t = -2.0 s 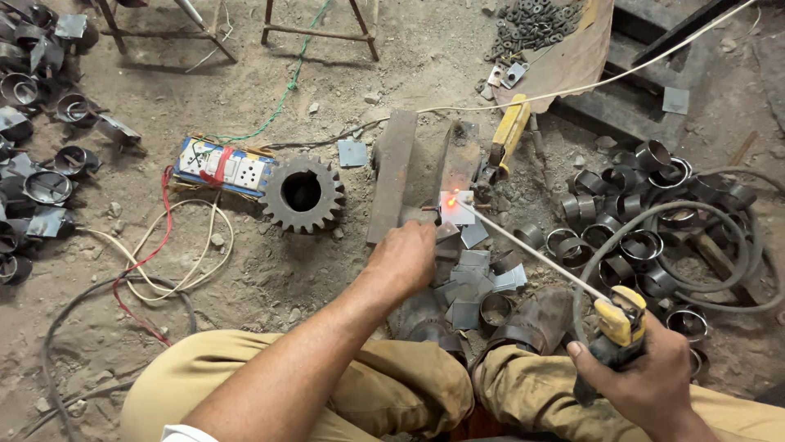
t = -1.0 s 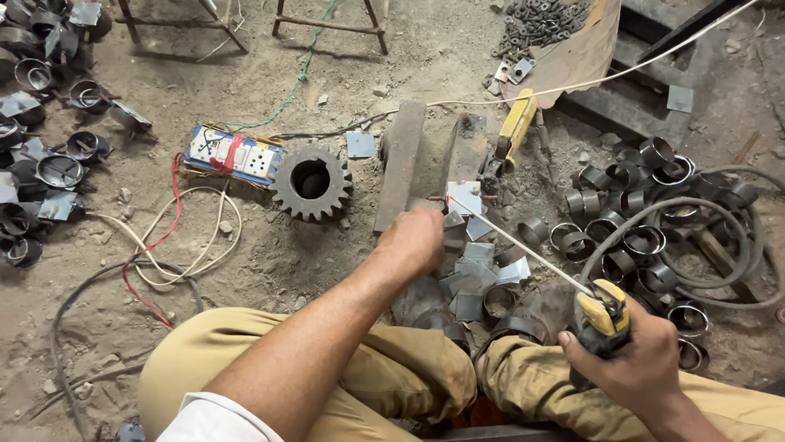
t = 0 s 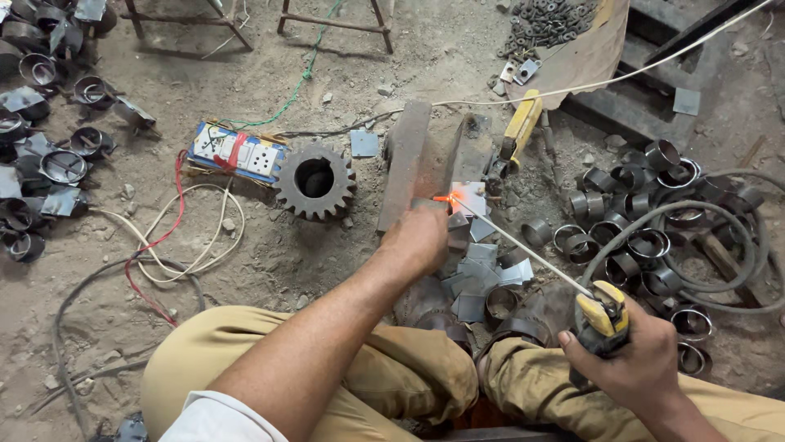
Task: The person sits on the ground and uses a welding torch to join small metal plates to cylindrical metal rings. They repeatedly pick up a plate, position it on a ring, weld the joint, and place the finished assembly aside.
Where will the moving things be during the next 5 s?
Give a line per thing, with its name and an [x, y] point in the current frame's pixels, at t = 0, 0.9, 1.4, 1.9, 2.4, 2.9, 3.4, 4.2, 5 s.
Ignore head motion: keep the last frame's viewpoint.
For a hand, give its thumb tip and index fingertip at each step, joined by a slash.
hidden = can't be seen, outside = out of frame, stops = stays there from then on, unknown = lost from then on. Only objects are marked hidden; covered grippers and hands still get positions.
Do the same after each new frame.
yellow electrode holder with welding rod: [601, 318] [610, 312] [599, 312] [598, 312] [609, 313] [630, 318] [628, 331] [628, 333] [651, 329]
flat metal gripping tool: [429, 204] [431, 201] [432, 202] [431, 201] [432, 202] [436, 202] [449, 205] stops
right hand: [565, 335]/[587, 301] [571, 330]/[595, 303] [563, 330]/[587, 295] [565, 330]/[587, 291] [568, 330]/[597, 294] [586, 335]/[610, 305] [592, 348]/[615, 305] [590, 346]/[616, 310] [608, 343]/[637, 310]

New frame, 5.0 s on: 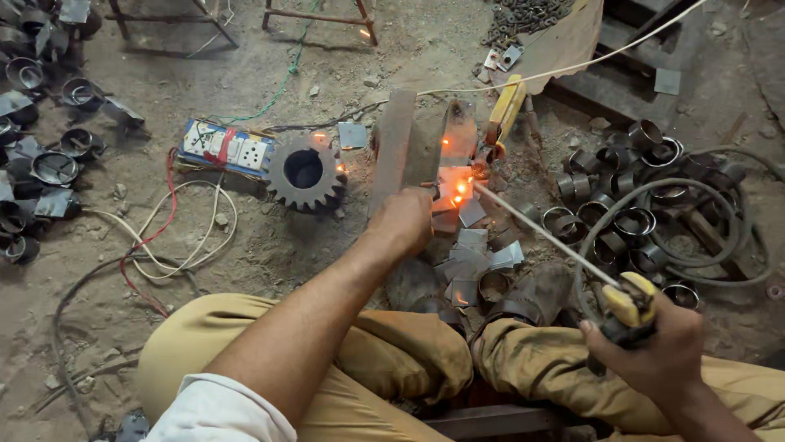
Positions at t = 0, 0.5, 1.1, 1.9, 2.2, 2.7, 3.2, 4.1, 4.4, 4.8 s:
yellow electrode holder with welding rod: [629, 309] [606, 315] [603, 311] [627, 307] [611, 308] [602, 310] [636, 303] [634, 287] [641, 284] [641, 278]
left hand: [420, 221]/[420, 212] [419, 218]/[421, 215] [419, 221]/[421, 218] [417, 221]/[423, 215] [419, 220]/[421, 216] [422, 224]/[426, 214] [416, 222]/[420, 214] [425, 211]/[413, 208] [430, 204]/[425, 197] [409, 222]/[414, 222]
right hand: [588, 325]/[616, 291] [572, 330]/[592, 291] [569, 330]/[591, 289] [585, 322]/[612, 287] [575, 325]/[600, 285] [565, 324]/[589, 291] [589, 315]/[614, 297] [586, 306]/[613, 287] [590, 302]/[616, 285] [591, 297]/[616, 286]

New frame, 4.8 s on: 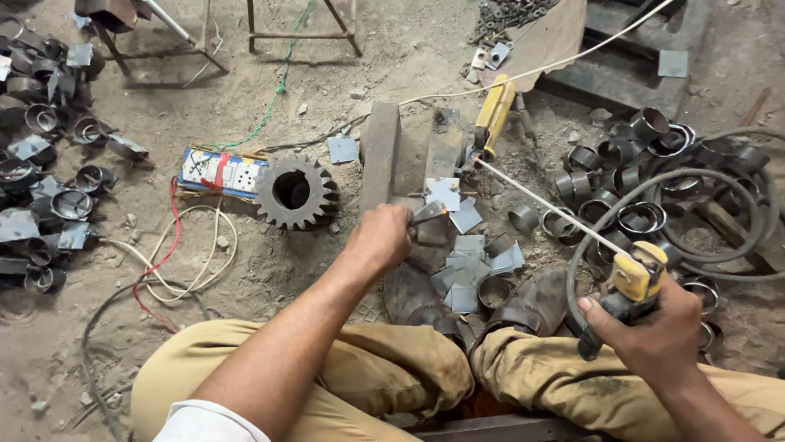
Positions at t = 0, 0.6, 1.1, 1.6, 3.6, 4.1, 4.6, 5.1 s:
yellow electrode holder with welding rod: [635, 279] [646, 265] [656, 263] [672, 259] hidden hidden hidden [773, 270]
flat metal gripping tool: [424, 215] [415, 188] [405, 174] [404, 175] [22, 349] outside outside [364, 272]
left hand: [400, 233]/[406, 233] [411, 207]/[402, 199] [410, 200]/[399, 186] [410, 201]/[400, 189] [32, 368]/outside outside outside [383, 295]/[362, 277]
right hand: [584, 301]/[610, 288] [596, 290]/[621, 276] [604, 286]/[631, 270] [614, 284]/[638, 270] unknown

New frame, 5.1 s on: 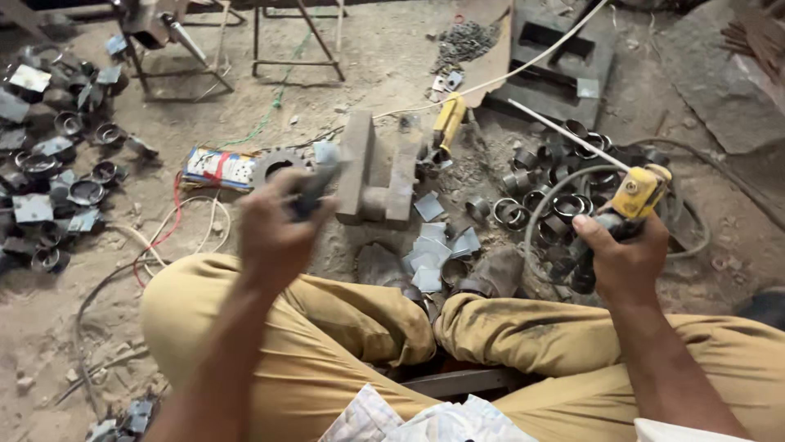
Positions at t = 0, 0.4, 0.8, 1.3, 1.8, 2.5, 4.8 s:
yellow electrode holder with welding rod: [634, 201] [664, 197] [673, 194] [670, 194] [636, 195] [606, 197] hidden
flat metal gripping tool: [319, 184] [443, 194] [451, 217] [450, 186] [375, 177] [381, 179] [287, 277]
plain metal ring: hidden hidden hidden [475, 204] [405, 191] [408, 187] hidden
left hand: [332, 202]/[318, 192] [452, 218]/[439, 207] [451, 238]/[440, 222] [465, 207]/[448, 209] [397, 196]/[384, 196] [396, 191]/[383, 192] [306, 282]/[288, 286]
right hand: [579, 218]/[603, 213] [603, 213]/[630, 204] [610, 210]/[637, 204] [608, 210]/[631, 206] [586, 214]/[602, 209] [562, 220]/[580, 212] unknown

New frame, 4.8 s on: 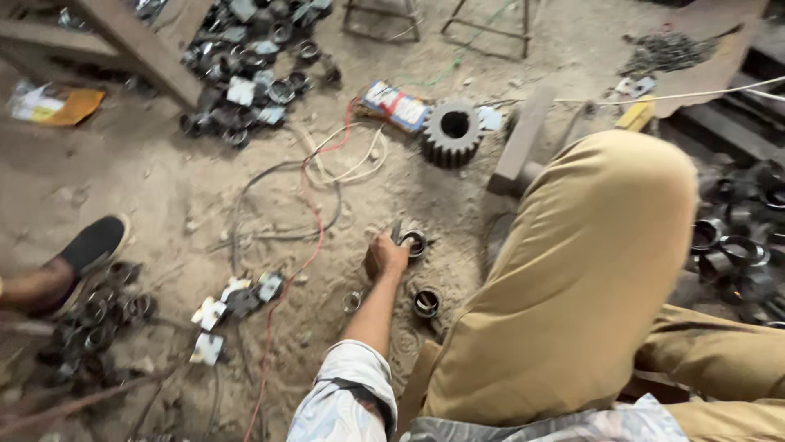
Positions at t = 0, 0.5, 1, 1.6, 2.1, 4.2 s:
flat metal gripping tool: [396, 231] [378, 233] [221, 296] [200, 153] [551, 152] [557, 191]
metal ring with cross pin: [413, 244] hidden hidden [269, 162] [552, 191] [553, 223]
left hand: [412, 241]/[394, 239] [389, 241]/[378, 243] [245, 284]/[235, 293] [256, 148]/[242, 174] [562, 169]/[542, 170] [555, 202]/[551, 195]

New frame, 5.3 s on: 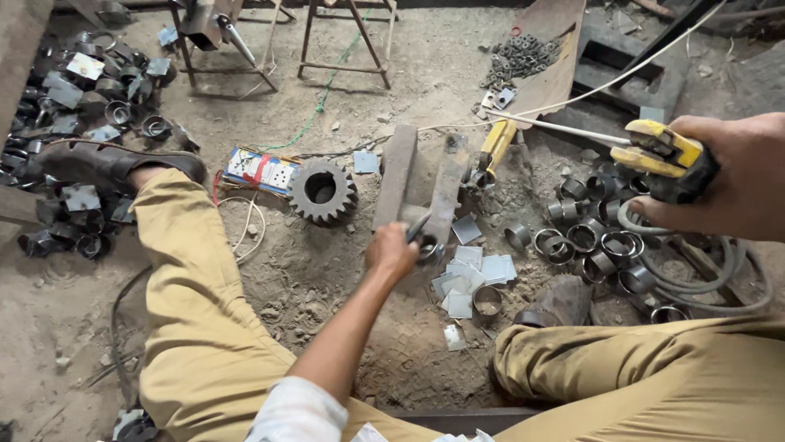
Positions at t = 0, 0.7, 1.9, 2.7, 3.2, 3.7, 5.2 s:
yellow electrode holder with welding rod: [665, 158] [663, 162] [679, 158] [676, 159] [671, 161] [660, 167] [655, 174]
flat metal gripping tool: [417, 227] [432, 200] [431, 224] hidden hidden [439, 244] [415, 204]
metal ring with cross pin: [426, 247] [445, 222] [444, 218] [439, 218] [439, 218] [439, 218] hidden
small square metal plate: hidden hidden hidden [465, 259] [468, 261] [462, 244] [440, 220]
left hand: [414, 244]/[413, 244] [434, 214]/[426, 216] [454, 241]/[435, 219] [466, 282]/[476, 277] [476, 282]/[478, 280] [448, 252]/[449, 247] [439, 223]/[424, 211]
right hand: [631, 212]/[640, 146] [630, 211]/[647, 147] [646, 213]/[655, 142] [641, 218]/[654, 148] [634, 219]/[642, 140] [636, 221]/[640, 153] [626, 227]/[640, 168]

